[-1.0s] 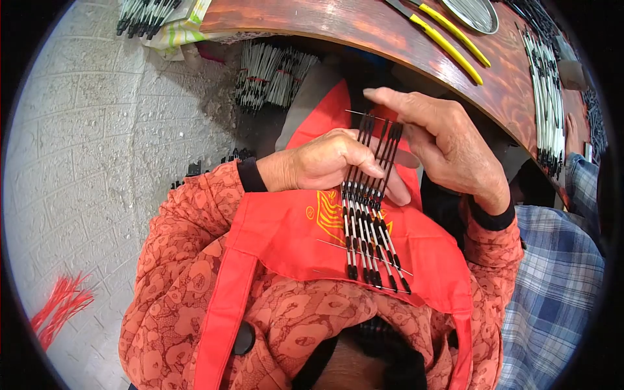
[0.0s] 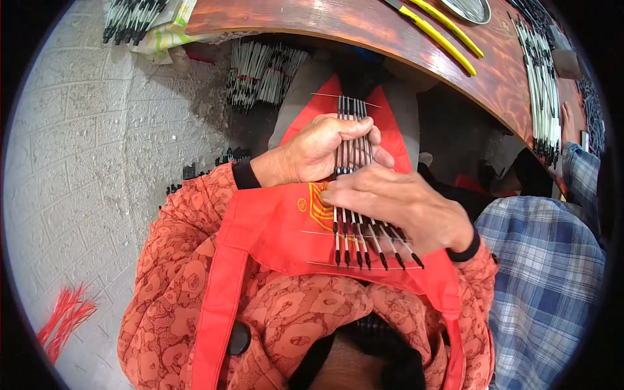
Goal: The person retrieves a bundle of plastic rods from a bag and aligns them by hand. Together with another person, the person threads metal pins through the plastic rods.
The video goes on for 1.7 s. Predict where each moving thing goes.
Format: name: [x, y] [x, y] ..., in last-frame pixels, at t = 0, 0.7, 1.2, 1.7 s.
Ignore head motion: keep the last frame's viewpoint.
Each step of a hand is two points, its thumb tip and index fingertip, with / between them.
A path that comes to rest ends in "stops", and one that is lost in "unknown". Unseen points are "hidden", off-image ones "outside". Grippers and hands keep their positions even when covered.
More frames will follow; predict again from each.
pinned bundle of black and white plastic rods: [356, 180] [346, 192] [353, 201] [373, 135]
left hand: [366, 117]/[379, 138] [365, 150]/[350, 156] [366, 176]/[360, 158] [352, 119]/[356, 141]
right hand: [378, 237]/[337, 198] [343, 227]/[331, 214] [346, 229]/[341, 213] [371, 145]/[358, 131]

